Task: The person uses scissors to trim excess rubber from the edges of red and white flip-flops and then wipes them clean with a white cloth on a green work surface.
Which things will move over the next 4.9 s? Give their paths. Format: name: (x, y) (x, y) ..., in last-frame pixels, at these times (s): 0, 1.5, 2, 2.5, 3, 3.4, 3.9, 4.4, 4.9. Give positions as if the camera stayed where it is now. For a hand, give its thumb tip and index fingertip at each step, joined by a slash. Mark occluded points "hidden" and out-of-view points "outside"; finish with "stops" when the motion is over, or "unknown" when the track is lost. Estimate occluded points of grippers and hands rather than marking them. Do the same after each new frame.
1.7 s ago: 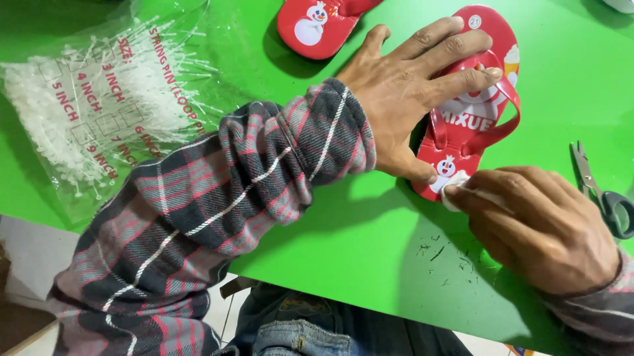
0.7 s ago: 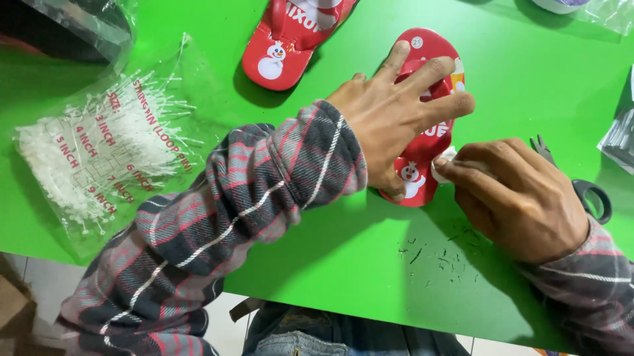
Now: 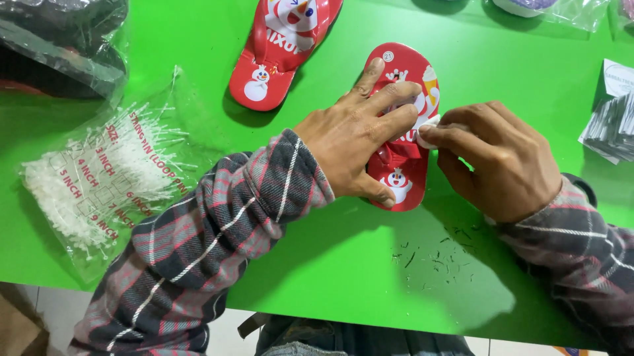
red Mixue flip-flop: (401, 131) (405, 128) (398, 126) (396, 128) (404, 127) (380, 121) (376, 131) (380, 129) (383, 126)
white cloth: (429, 133) (425, 73) (433, 91) (426, 98) (431, 70) (463, 55) (371, 94) (482, 76) (485, 91)
left hand: (391, 209)/(417, 114) (396, 207)/(427, 48) (386, 178)/(377, 35) (411, 182)/(371, 64) (432, 194)/(377, 69) (338, 158)/(369, 80) (340, 147)/(362, 129) (351, 146)/(371, 122) (313, 150)/(371, 97)
right hand: (438, 141)/(425, 133) (426, 92)/(427, 95) (432, 114)/(427, 110) (417, 122)/(400, 111) (432, 86)/(425, 76) (462, 62)/(456, 52) (378, 100)/(359, 97) (487, 82)/(469, 75) (491, 105)/(477, 95)

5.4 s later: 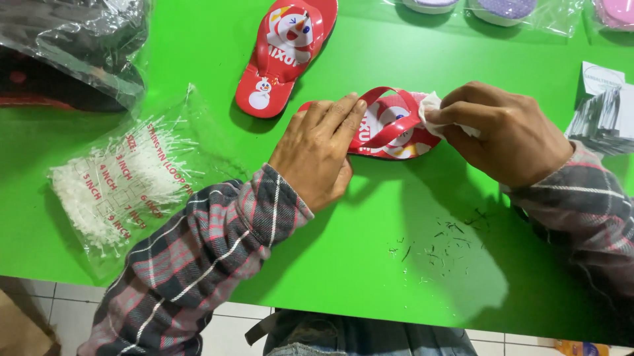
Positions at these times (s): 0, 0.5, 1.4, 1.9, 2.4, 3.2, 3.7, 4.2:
red Mixue flip-flop: (372, 125) (378, 117) (370, 89) (370, 90) (374, 91) (367, 95) (379, 98) (378, 104)
white cloth: (434, 112) (389, 151) (423, 61) (433, 54) (366, 112) (475, 60) (423, 93) (398, 81)
left hand: (340, 162)/(362, 103) (354, 155)/(361, 100) (351, 131)/(346, 103) (350, 135)/(336, 116) (351, 139)/(343, 119) (337, 118)/(330, 101) (342, 123)/(330, 114) (343, 120)/(337, 103)
right hand: (440, 130)/(431, 117) (399, 157)/(390, 152) (410, 59)/(413, 52) (426, 37)/(425, 42) (363, 126)/(358, 118) (477, 51)/(468, 109) (420, 97)/(422, 81) (404, 74)/(402, 71)

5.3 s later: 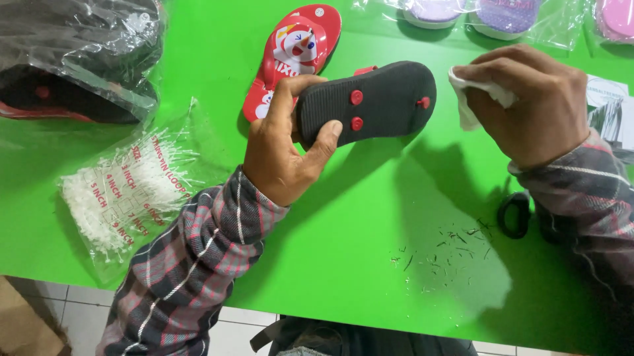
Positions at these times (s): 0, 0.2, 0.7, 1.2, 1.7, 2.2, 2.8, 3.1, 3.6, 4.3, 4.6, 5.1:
red Mixue flip-flop: (367, 104) (366, 99) (361, 100) (364, 99) (366, 99) (363, 95) (367, 99) (366, 97) (365, 69) (364, 96) (385, 108) (378, 108)
white cloth: (474, 93) (408, 95) (416, 84) (435, 67) (443, 123) (434, 120) (354, 164) (351, 149) (477, 92) (369, 240) (446, 173) (429, 117)
left hand: (335, 125)/(322, 88) (333, 119)/(320, 85) (329, 120)/(311, 91) (326, 120)/(308, 93) (330, 123)/(313, 95) (329, 119)/(307, 96) (331, 115)/(325, 98) (327, 111)/(323, 95) (343, 113)/(329, 95) (359, 129)/(366, 131) (399, 194)/(386, 140) (283, 42)/(291, 2)
right hand: (457, 84)/(461, 71) (410, 99)/(404, 94) (414, 88)/(412, 79) (434, 68)/(429, 59) (447, 133)/(432, 124) (439, 125)/(427, 120) (365, 168)/(350, 159) (361, 161)/(349, 147) (467, 80)/(467, 64) (384, 246)/(365, 248) (458, 167)/(432, 173) (449, 129)/(423, 57)

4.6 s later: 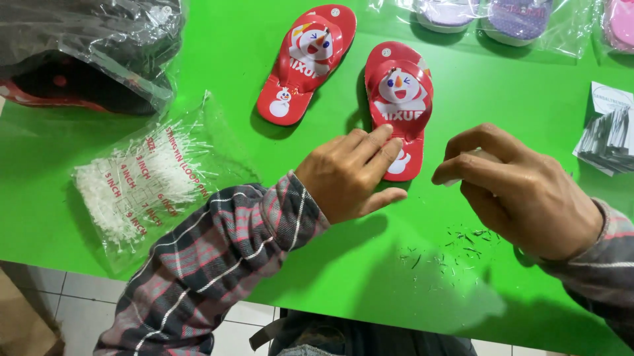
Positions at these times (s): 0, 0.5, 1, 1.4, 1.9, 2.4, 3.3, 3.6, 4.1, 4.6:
red Mixue flip-flop: (306, 64) (309, 65) (339, 131) (334, 134) (341, 135) (339, 136) (324, 134) stops
white cloth: (456, 176) (441, 121) (417, 114) (340, 108) (344, 181) (341, 155) (394, 77) (357, 78) (347, 119) (334, 153)
left hand: (407, 196)/(397, 142) (297, 44)/(307, 5) (334, 111)/(303, 112) (329, 106)/(342, 78) (333, 106)/(343, 77) (325, 114)/(342, 80) (351, 129)/(319, 78) (326, 115)/(327, 79) (317, 115)/(333, 82) (315, 117)/(334, 80)
right hand: (467, 170)/(442, 175) (459, 133)/(438, 63) (427, 147)/(401, 134) (357, 140)/(332, 124) (361, 213)/(339, 205) (359, 189)/(331, 173) (395, 89)/(389, 82) (356, 97)/(345, 88) (354, 148)/(334, 140) (338, 179)/(323, 173)

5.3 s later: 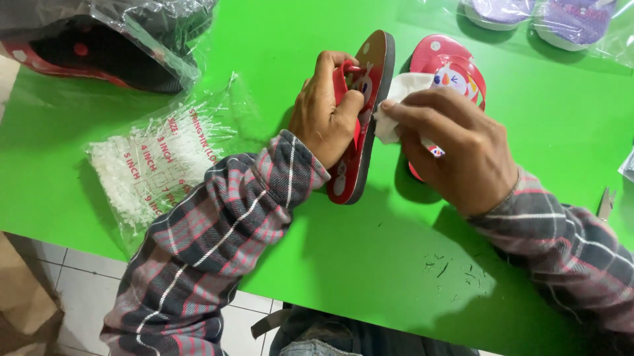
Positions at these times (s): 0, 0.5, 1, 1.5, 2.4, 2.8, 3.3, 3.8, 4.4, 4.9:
red Mixue flip-flop: (361, 117) (362, 120) (371, 118) (392, 136) (341, 87) (365, 98) (355, 97) (337, 94) (358, 104) (364, 117)
white cloth: (398, 104) (389, 163) (393, 160) (452, 58) (387, 210) (374, 114) (385, 114) (383, 169) (428, 77) (420, 62)
left hand: (353, 93)/(353, 71) (357, 98)/(357, 73) (363, 97)/(374, 69) (371, 127)/(404, 91) (303, 55)/(318, 25) (331, 71)/(351, 45) (322, 67)/(342, 40) (303, 65)/(321, 39) (340, 67)/(348, 50) (351, 89)/(370, 59)
right hand: (405, 122)/(389, 108) (398, 196)/(377, 183) (407, 194)/(387, 184) (482, 56)/(458, 47) (396, 205)/(390, 206) (380, 136)/(368, 123) (386, 143)/(377, 124) (394, 196)/(372, 178) (445, 95)/(424, 91) (424, 95)/(412, 84)

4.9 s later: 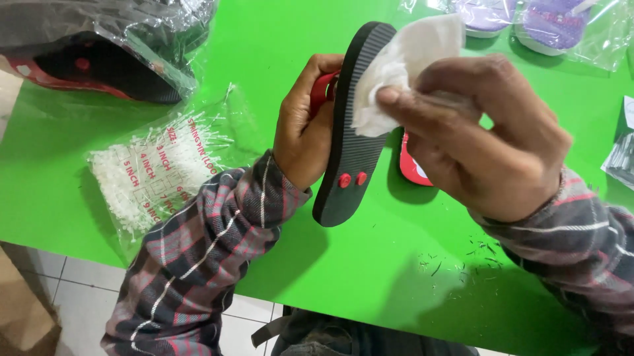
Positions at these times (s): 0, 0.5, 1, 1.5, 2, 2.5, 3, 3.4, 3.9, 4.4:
red Mixue flip-flop: (355, 124) (359, 134) (370, 121) (394, 141) (404, 110) (406, 116) (399, 112) (382, 74) (380, 62) (347, 63)
white cloth: (404, 71) (432, 63) (466, 67) (430, 91) (487, 59) (449, 55) (479, 64) (459, 122) (426, 100) (534, 79)
left hand: (342, 98)/(359, 70) (345, 116)/(372, 88) (347, 120)/(383, 96) (413, 149)/(416, 143) (412, 161)/(386, 64) (392, 100)/(389, 109) (395, 111)/(379, 106) (384, 110)/(352, 45) (390, 105)/(328, 33) (350, 88)/(311, 31)
right hand: (409, 102)/(397, 92) (444, 82)/(428, 78) (486, 89)/(474, 93) (449, 93)/(427, 80) (474, 88)/(475, 52) (463, 74)/(458, 48) (464, 116)/(462, 87) (466, 156)/(450, 146) (419, 118)/(431, 104) (526, 74)/(524, 50)

